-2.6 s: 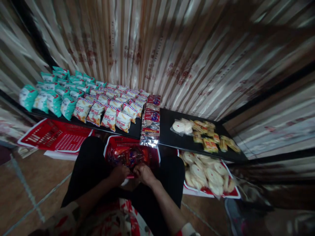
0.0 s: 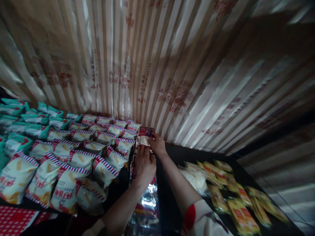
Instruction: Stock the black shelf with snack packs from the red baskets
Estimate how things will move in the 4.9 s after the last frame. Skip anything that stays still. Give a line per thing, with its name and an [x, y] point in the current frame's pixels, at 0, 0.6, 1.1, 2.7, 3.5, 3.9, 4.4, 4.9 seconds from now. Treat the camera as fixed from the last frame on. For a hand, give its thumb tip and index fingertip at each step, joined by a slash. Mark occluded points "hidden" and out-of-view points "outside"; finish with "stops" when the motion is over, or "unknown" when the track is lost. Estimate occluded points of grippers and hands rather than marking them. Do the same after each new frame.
red and silver snack pack: [146, 187] [146, 187] [139, 180] [125, 190] stops
left hand: [151, 156]/[152, 148] [150, 151]/[151, 145] [148, 197]/[156, 187] unknown
right hand: [151, 138]/[151, 132] [148, 135]/[149, 132] [155, 174]/[152, 163] outside outside outside outside outside

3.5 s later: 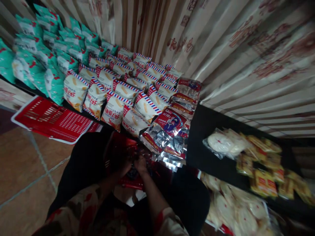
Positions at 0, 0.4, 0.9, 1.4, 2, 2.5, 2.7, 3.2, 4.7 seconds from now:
red and silver snack pack: [164, 130] [164, 130] [164, 130] [164, 130] [164, 130] [164, 130] [164, 130] [164, 130] [184, 129]
red and silver snack pack: [133, 168] [129, 169] [118, 185] [141, 206] [185, 172] [195, 113] [193, 100] [191, 94] [187, 94]
right hand: [136, 160]/[134, 152] [131, 171]/[124, 167] [130, 208]/[126, 206] [151, 229]/[148, 200] [207, 182]/[195, 165] [212, 107]/[205, 106] [205, 96]/[205, 92] [198, 94]/[201, 88] [180, 93]/[182, 87]

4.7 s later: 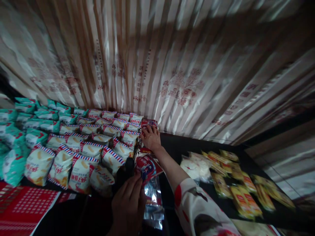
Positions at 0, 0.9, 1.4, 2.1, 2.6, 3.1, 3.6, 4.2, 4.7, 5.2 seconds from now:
red and silver snack pack: [144, 173] [136, 200] [146, 198] [152, 200] [147, 160] [147, 148] stops
left hand: [140, 190]/[144, 180] [132, 200]/[134, 194] [149, 231]/[146, 204] [151, 213]/[144, 195] [140, 174]/[139, 161] [143, 174]/[143, 163] [145, 187]/[147, 174] [146, 197]/[145, 179] [145, 197]/[147, 180] [145, 196]/[144, 176]
right hand: [141, 135]/[142, 129] [152, 146]/[147, 141] outside/[146, 202] [164, 199]/[160, 184] [155, 158]/[154, 146] [139, 147]/[139, 137] [142, 146]/[143, 138] stops

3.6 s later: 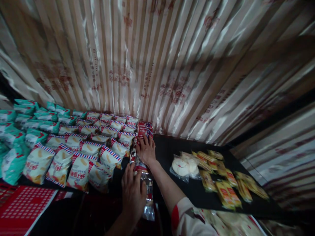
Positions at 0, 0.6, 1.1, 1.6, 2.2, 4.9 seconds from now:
left hand: [140, 182]/[142, 170] [140, 192]/[140, 176] [140, 192]/[142, 176] [140, 191]/[139, 173] [143, 192]/[140, 175] [108, 217]/[110, 219]
right hand: [138, 145]/[139, 138] [136, 145]/[138, 138] [136, 145]/[137, 138] [136, 144]/[138, 137] [136, 143]/[138, 135] [120, 226]/[112, 219]

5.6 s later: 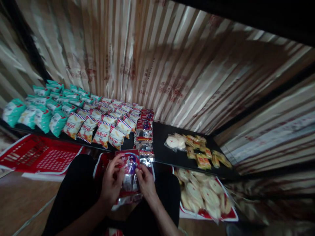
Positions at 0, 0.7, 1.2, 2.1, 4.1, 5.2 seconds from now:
red and silver snack pack: [128, 177] [146, 144] [146, 138] [147, 139] [147, 140] [142, 141]
left hand: [123, 166]/[120, 155] [141, 146]/[136, 139] [140, 143]/[138, 137] [144, 136]/[139, 131] [143, 141]/[137, 133] unknown
right hand: [136, 169]/[134, 170] [152, 138]/[151, 136] [151, 138]/[151, 132] [150, 139]/[151, 135] [157, 140]/[156, 138] [126, 185]/[123, 187]

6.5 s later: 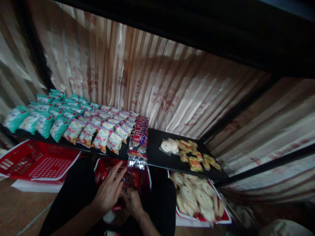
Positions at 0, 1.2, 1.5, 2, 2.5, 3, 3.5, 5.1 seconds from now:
red and silver snack pack: [127, 184] [133, 172] [136, 160] [139, 150] [138, 146] [138, 147] [138, 144] [139, 150]
left hand: [120, 181]/[126, 170] [126, 177]/[125, 168] [131, 164]/[128, 154] [137, 148]/[137, 142] [136, 149]/[136, 142] [136, 149]/[135, 142] [131, 159]/[130, 149] unknown
right hand: [120, 191]/[120, 198] [136, 180]/[139, 170] [142, 163]/[145, 156] [147, 144]/[146, 142] [145, 145]/[145, 141] [145, 145]/[146, 142] [148, 161]/[147, 156] [123, 189]/[120, 189]

